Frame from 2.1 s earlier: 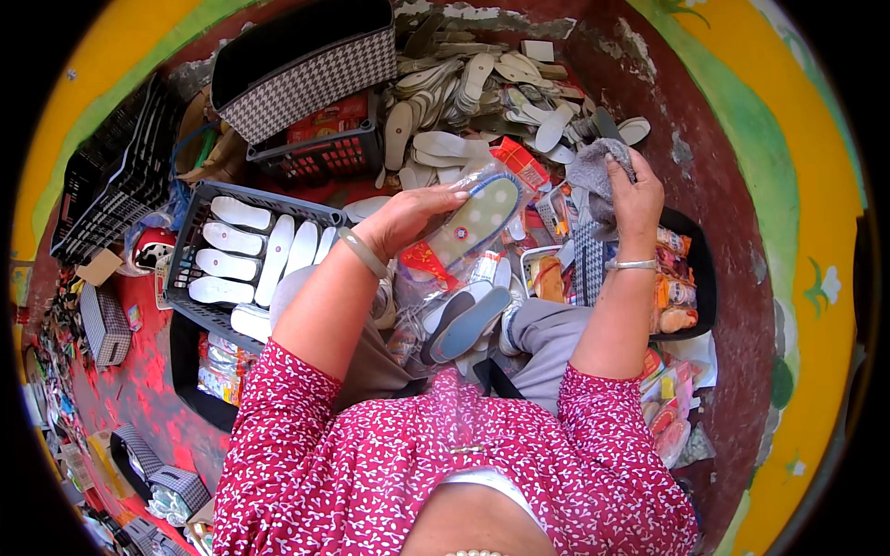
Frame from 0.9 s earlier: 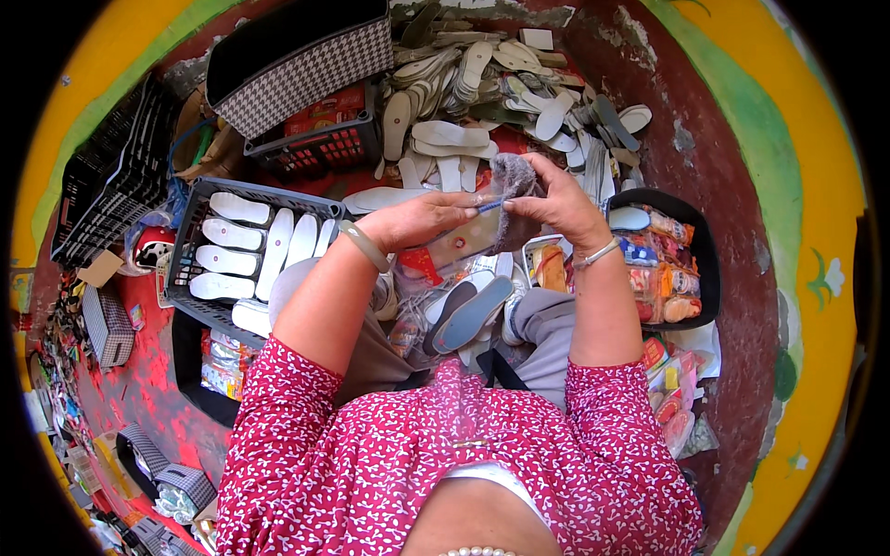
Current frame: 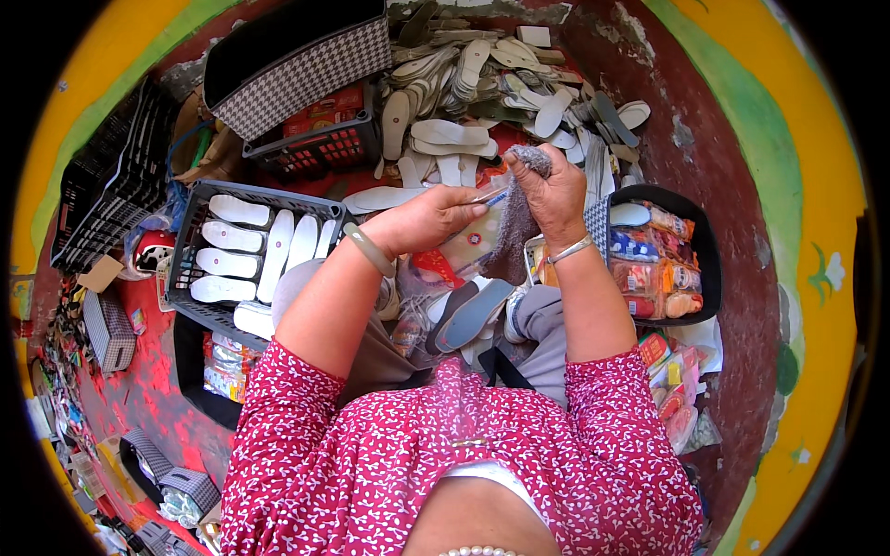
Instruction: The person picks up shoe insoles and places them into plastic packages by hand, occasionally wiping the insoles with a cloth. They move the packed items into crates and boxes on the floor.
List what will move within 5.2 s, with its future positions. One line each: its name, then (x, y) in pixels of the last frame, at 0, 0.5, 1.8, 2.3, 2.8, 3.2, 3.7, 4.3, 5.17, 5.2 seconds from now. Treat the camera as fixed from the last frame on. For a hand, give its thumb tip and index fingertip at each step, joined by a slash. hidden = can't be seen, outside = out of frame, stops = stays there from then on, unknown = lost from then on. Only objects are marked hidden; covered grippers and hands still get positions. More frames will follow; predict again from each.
green polka-dot insoles in clear plastic package: (471, 235) (469, 238) (460, 193) (480, 206) (469, 212) (460, 223) (462, 230) (473, 244) (438, 158) (439, 161)
grey wiping cloth: (521, 199) (525, 200) (523, 176) (533, 183) (583, 142) (560, 159) (461, 190) (518, 197) (417, 229) (419, 224)
left hand: (491, 210)/(490, 221) (488, 214)/(488, 218) (456, 175)/(466, 173) (479, 185)/(490, 183) (457, 190)/(469, 194) (456, 200)/(461, 205) (468, 182)/(485, 158) (478, 232)/(503, 204) (413, 140)/(450, 138) (415, 141)/(452, 141)
right hand: (506, 157)/(526, 164) (510, 162)/(528, 165) (545, 144)/(530, 121) (539, 156)/(538, 140) (635, 132)/(596, 113) (613, 136)/(560, 119) (460, 205)/(461, 163) (508, 170)/(491, 171) (441, 235)/(424, 199) (435, 236)/(417, 201)

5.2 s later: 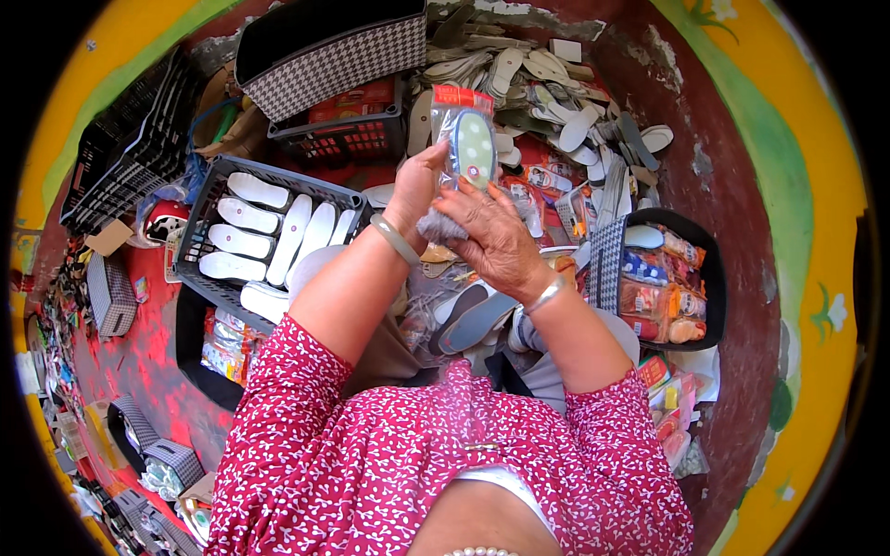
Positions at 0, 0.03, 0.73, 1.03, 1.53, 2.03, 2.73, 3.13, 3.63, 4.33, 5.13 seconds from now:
green polka-dot insoles in clear plastic package: (469, 160) (469, 163) (502, 177) (463, 151) (484, 147) (522, 184) (532, 183) (490, 164) (479, 153) (495, 197) (501, 233)
grey wiping cloth: (442, 227) (444, 222) (573, 166) (582, 163) (483, 187) (587, 168) (567, 181) (605, 150) (481, 156) (512, 170) (539, 195)
left hand: (446, 139)/(482, 142) (447, 141)/(484, 145) (474, 146)/(517, 155) (455, 138)/(473, 132) (475, 157)/(488, 139) (513, 193)/(522, 166) (518, 220)/(519, 160) (471, 132)/(514, 136) (452, 130)/(487, 136) (487, 159)/(520, 163) (508, 246)/(541, 192)
right hand: (464, 235)/(453, 198) (458, 236)/(445, 199) (604, 149)/(604, 137) (617, 167)/(605, 136) (488, 186)/(487, 155) (623, 151)/(585, 132) (562, 159)/(570, 149) (650, 148)/(632, 117) (479, 186)/(478, 148) (533, 170)/(523, 139) (556, 157)/(551, 135)

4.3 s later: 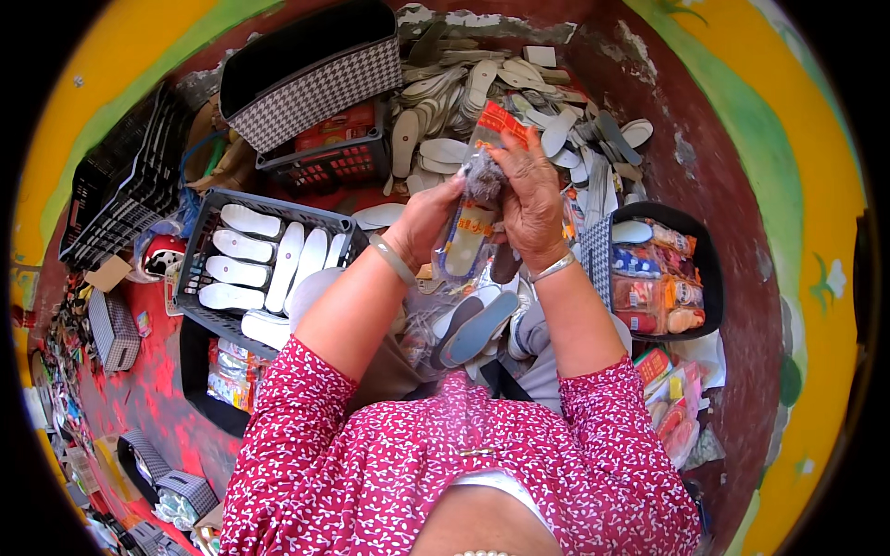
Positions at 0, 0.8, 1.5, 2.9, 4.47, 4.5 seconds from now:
green polka-dot insoles in clear plastic package: (473, 208) (483, 243) (464, 226) (478, 241) (485, 234) (483, 224)
grey wiping cloth: (487, 181) (516, 202) (517, 229) (531, 186) (571, 174) (585, 170)
left hand: (462, 173)/(495, 173) (490, 255)/(519, 199) (461, 230)/(477, 146) (477, 256)/(519, 189) (486, 220)/(513, 200) (485, 214)/(511, 195)
right hand: (507, 179)/(494, 150) (529, 163)/(522, 142) (526, 176)/(520, 177) (548, 159)/(525, 157) (604, 141)/(590, 138) (619, 141)/(602, 136)

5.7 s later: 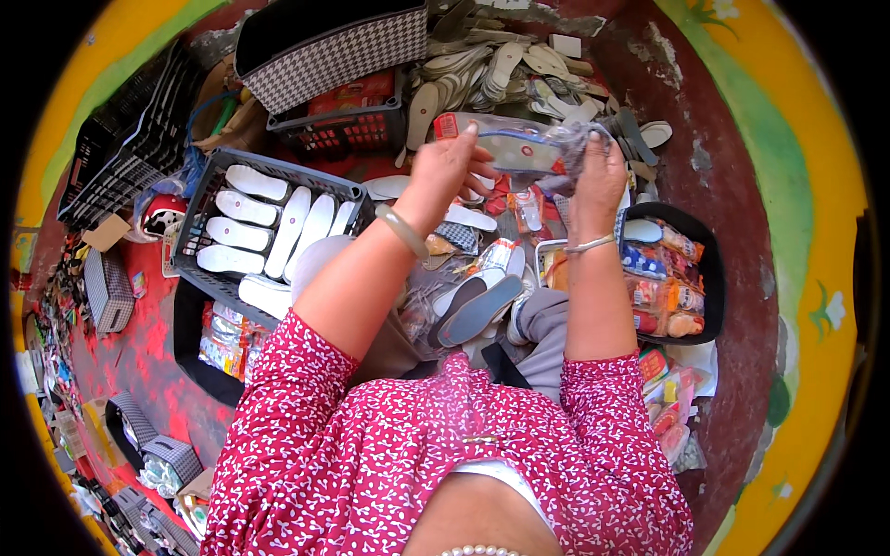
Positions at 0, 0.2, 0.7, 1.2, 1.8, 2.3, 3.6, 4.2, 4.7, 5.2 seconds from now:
green polka-dot insoles in clear plastic package: (512, 147) (517, 173) (490, 211) (504, 206) (494, 184) (510, 195) (500, 190) (494, 200) (492, 199) (448, 119)
grey wiping cloth: (574, 156) (560, 164) (543, 169) (568, 162) (593, 157) (586, 154) (567, 136) (540, 211) (577, 219) (611, 184)
left hand: (471, 128)/(484, 153) (514, 156)/(495, 133) (517, 202)/(503, 188) (526, 205)/(509, 198) (513, 177)/(509, 172) (518, 203)/(527, 178) (501, 205)/(525, 177) (477, 207)/(513, 192) (479, 211)/(512, 183) (443, 129)/(453, 99)
right hand: (591, 133)/(584, 129) (580, 139)/(568, 138) (530, 164)/(536, 152) (567, 137)/(553, 147) (630, 140)/(597, 127) (580, 138)/(567, 141) (519, 192)/(531, 131) (543, 216)/(536, 206) (572, 223)/(564, 214) (608, 171)/(607, 153)

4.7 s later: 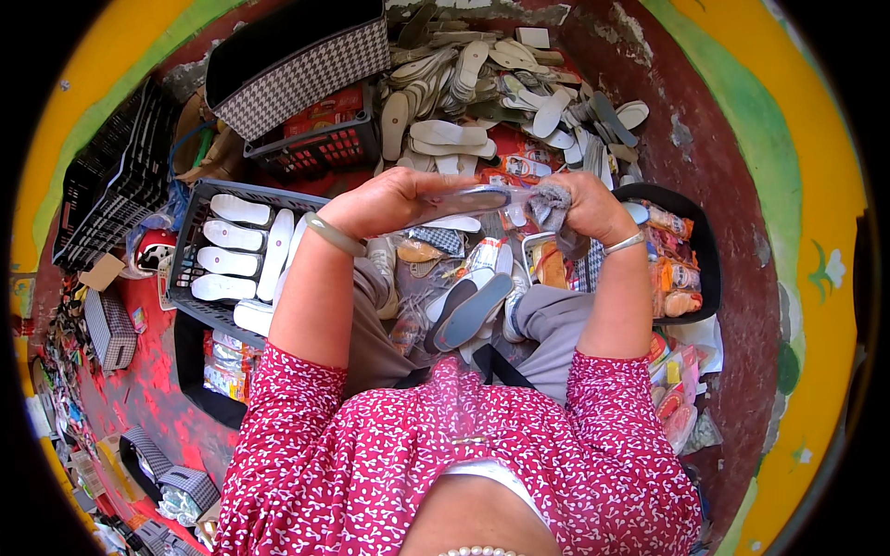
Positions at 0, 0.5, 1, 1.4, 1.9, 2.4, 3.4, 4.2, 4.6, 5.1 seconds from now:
green polka-dot insoles in clear plastic package: (463, 202) (408, 129) (468, 173) (475, 209) (467, 169) (489, 198) (483, 193) (484, 214) (476, 209) (487, 220)
grey wiping cloth: (552, 211) (584, 172) (549, 160) (571, 155) (560, 181) (542, 171) (516, 177) (525, 206) (519, 202) (479, 154)
left hand: (450, 215)/(480, 183) (403, 139)/(411, 108) (458, 171)/(470, 132) (475, 201)/(491, 174) (458, 162)/(467, 137) (474, 168)/(485, 152) (479, 170)/(482, 147) (470, 165)/(484, 157) (474, 162)/(492, 164) (477, 170)/(494, 152)
right hand: (548, 216)/(539, 207) (578, 159)/(576, 140) (596, 122)/(554, 117) (554, 141)/(538, 127) (560, 150)/(556, 124) (533, 150)/(534, 137) (514, 175)/(506, 151) (504, 163)/(501, 152) (510, 156)/(507, 149) (481, 150)/(482, 122)

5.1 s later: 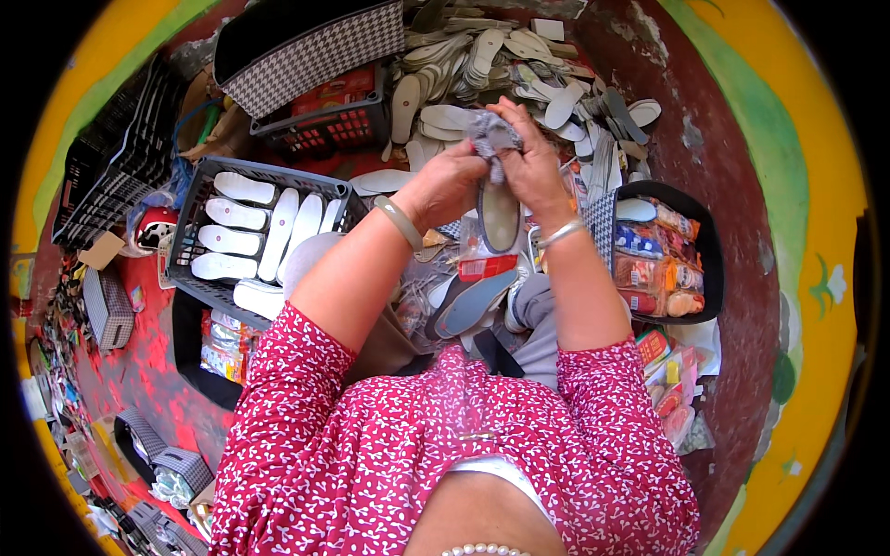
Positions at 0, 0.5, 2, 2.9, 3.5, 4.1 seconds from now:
green polka-dot insoles in clear plastic package: (498, 206) (424, 122) (449, 129) (444, 119) (480, 150) (480, 169)
grey wiping cloth: (494, 139) (449, 138) (468, 182) (482, 154) (475, 172) (475, 158)
left hand: (490, 155)/(508, 138) (408, 100)/(438, 96) (418, 91)/(435, 77) (429, 108)/(441, 97) (471, 143)/(491, 126) (475, 135)/(489, 117)
right hand: (496, 135)/(498, 107) (456, 207)/(421, 164) (466, 172)/(465, 147) (475, 182)/(446, 150) (474, 159)/(481, 112) (474, 159)/(474, 114)

